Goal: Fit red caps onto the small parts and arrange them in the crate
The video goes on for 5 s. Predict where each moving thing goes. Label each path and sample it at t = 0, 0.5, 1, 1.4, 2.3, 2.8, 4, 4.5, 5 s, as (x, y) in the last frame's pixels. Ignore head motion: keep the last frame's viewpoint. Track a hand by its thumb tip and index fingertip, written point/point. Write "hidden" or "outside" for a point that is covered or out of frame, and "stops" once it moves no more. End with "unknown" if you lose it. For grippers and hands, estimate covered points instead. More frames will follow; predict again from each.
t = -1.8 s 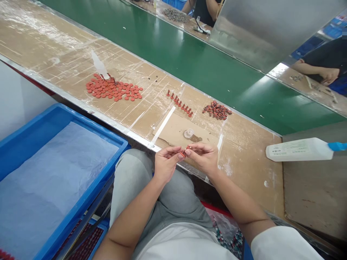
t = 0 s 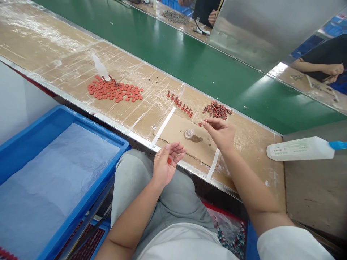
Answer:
small dark part with red cap: (201, 124) (193, 117) stops
round red cap: (169, 160) (167, 161) (165, 159) (166, 161) (182, 154) (182, 153) (174, 146) stops
small red and black part: hidden hidden hidden hidden hidden hidden (210, 113) (204, 127) (195, 128)
left hand: (168, 145)/(178, 144) (163, 143)/(176, 142) (159, 143)/(172, 137) (162, 144)/(174, 138) (182, 157)/(180, 146) (183, 158)/(181, 149) (173, 148)/(172, 143) (175, 149)/(173, 143) (176, 149)/(175, 142)
right hand: (203, 124)/(205, 120) (194, 118)/(194, 116) (193, 135)/(193, 128) (174, 168)/(167, 160) (185, 155)/(186, 150) (184, 155)/(183, 150) (209, 115)/(208, 115) (205, 125)/(206, 122) (198, 129)/(198, 124)

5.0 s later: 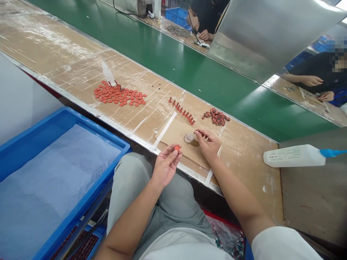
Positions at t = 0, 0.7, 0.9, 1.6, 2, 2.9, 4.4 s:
small red and black part: (195, 133) (194, 133) (194, 133) (197, 134) (187, 146) (184, 148) (182, 150)
right hand: (198, 134)/(198, 129) (195, 135)/(195, 132) (195, 135)/(195, 132) (199, 135)/(201, 132) (188, 151)/(190, 143) (184, 153)/(186, 148) (184, 154)/(185, 149)

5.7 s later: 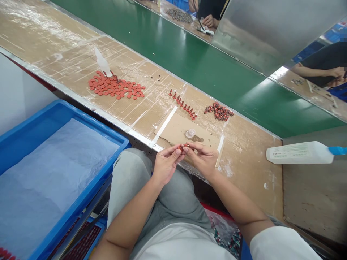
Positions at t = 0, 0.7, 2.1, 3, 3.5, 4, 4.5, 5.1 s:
round red cap: (181, 147) (181, 147) (184, 155) (183, 148) (183, 149) (183, 154) (183, 152) (171, 103)
small red and black part: (184, 145) (185, 145) (188, 151) (187, 147) (188, 147) (187, 150) (187, 148) (172, 100)
left hand: (179, 150)/(179, 145) (180, 150)/(180, 145) (185, 156)/(183, 152) (182, 152)/(179, 147) (181, 152)/(178, 147) (181, 153)/(177, 149) (181, 153)/(177, 148) (154, 137)/(160, 135)
right hand: (185, 151)/(187, 143) (186, 150)/(187, 143) (186, 153)/(188, 148) (187, 152)/(190, 146) (187, 150)/(191, 145) (185, 154)/(188, 146) (185, 153)/(188, 147) (171, 103)/(173, 101)

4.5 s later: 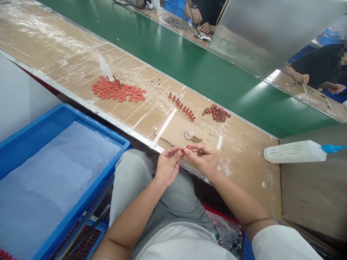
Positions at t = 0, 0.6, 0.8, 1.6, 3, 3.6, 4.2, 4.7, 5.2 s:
round red cap: (183, 152) (170, 106) (166, 104) (162, 104) (164, 103) stops
small red and black part: (187, 148) (171, 103) (167, 100) (161, 101) (165, 100) stops
round red cap: hidden (158, 155) (152, 152) (146, 151) (173, 149) (170, 142) stops
left hand: (181, 152)/(177, 148) (155, 137)/(161, 136) (147, 136)/(154, 133) (142, 139)/(149, 132) (173, 152)/(172, 143) (169, 144)/(169, 138) stops
right hand: (185, 153)/(187, 146) (171, 106)/(172, 104) (167, 102)/(166, 98) (161, 98)/(164, 96) (177, 152)/(181, 148) (208, 110)/(207, 109) (207, 109)/(211, 102) (227, 110)/(231, 103) (218, 113)/(216, 106)

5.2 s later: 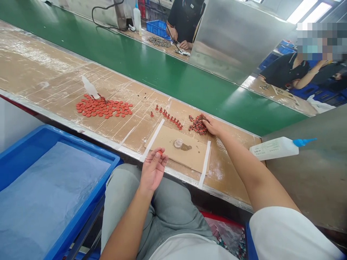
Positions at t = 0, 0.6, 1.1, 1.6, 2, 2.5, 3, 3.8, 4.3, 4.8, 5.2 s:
small red and black part: hidden hidden hidden (207, 118) (207, 116) (206, 121) (194, 134) (183, 137) stops
right hand: (204, 120)/(201, 113) (205, 120)/(206, 120) (205, 122)/(207, 121) (207, 121)/(206, 121) (207, 119)/(206, 119) (205, 121)/(206, 120) (195, 137)/(195, 132) (185, 139)/(184, 134) (183, 140)/(182, 136) stops

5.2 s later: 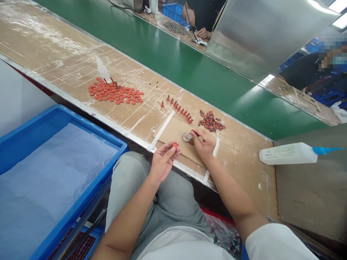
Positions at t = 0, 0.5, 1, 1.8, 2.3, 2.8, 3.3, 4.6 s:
small red and black part: (192, 131) (194, 131) (187, 145) (183, 147) stops
right hand: (193, 134)/(192, 130) (196, 133)/(197, 129) (189, 148)/(191, 142) (185, 152)/(188, 146) (184, 152)/(186, 146) stops

